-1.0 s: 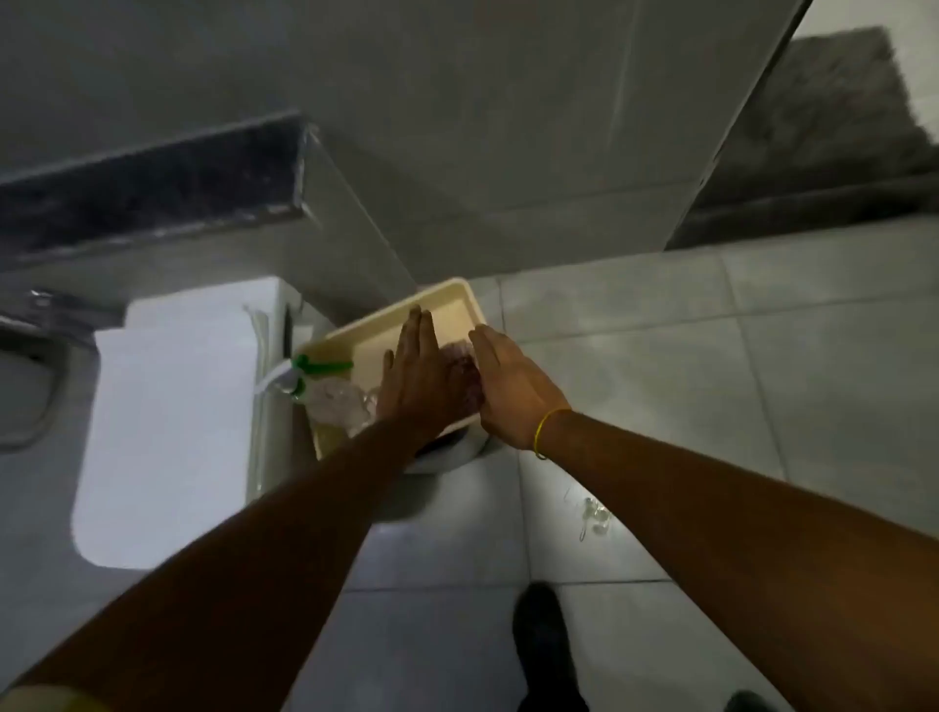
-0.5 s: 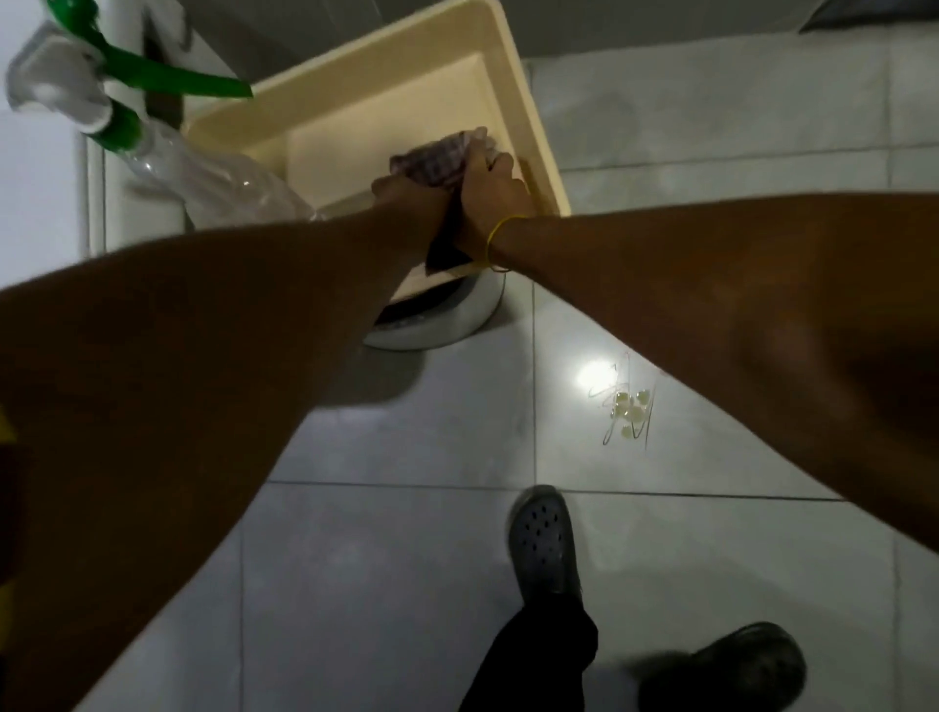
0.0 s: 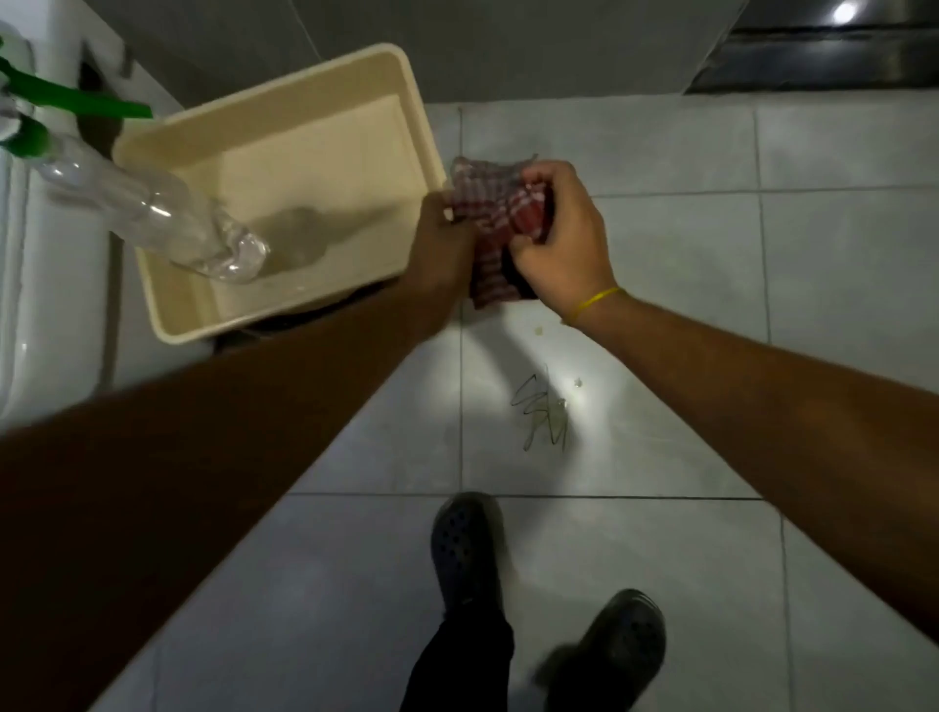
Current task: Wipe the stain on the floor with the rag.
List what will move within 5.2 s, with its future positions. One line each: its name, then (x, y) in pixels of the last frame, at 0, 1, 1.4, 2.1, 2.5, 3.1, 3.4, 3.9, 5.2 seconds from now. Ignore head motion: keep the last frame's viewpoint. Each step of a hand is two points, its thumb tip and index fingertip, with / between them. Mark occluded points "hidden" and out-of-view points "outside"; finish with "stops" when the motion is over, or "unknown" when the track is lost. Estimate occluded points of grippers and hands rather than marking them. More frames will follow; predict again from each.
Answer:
red checkered rag: (499, 228) (567, 331) (557, 445) (531, 433) (608, 410) (598, 469) (585, 372) (607, 454) (533, 416)
left hand: (473, 225)/(471, 208) (520, 447)/(496, 410) (516, 447)/(494, 409) (512, 444)/(480, 408) (513, 443)/(481, 406) (511, 442)/(481, 408) (510, 443)/(484, 408) (512, 444)/(482, 409) (507, 432)/(478, 403)
right hand: (523, 245)/(524, 187) (536, 339)/(559, 308) (530, 467)/(541, 427) (507, 461)/(517, 421) (568, 415)/(598, 385) (574, 484)/(590, 444) (549, 377)/(582, 351) (579, 462)/(597, 425) (513, 442)/(519, 402)

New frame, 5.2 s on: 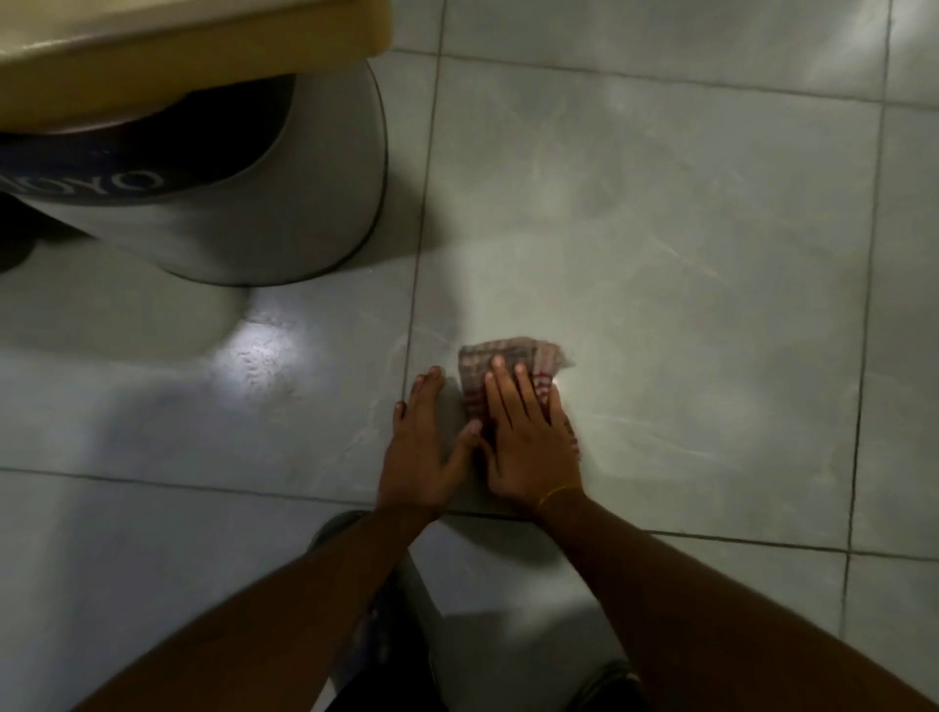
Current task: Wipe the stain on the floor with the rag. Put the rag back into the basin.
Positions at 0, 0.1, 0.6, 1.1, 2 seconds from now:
red checkered rag: (515, 399) (530, 419) (590, 423) (620, 188) outside
left hand: (473, 421)/(434, 372) (472, 418)/(436, 373) (582, 418)/(562, 422) (570, 124)/(587, 81) outside
right hand: (481, 435)/(497, 376) (509, 454)/(530, 398) (581, 423)/(587, 433) (651, 162)/(673, 80) outside

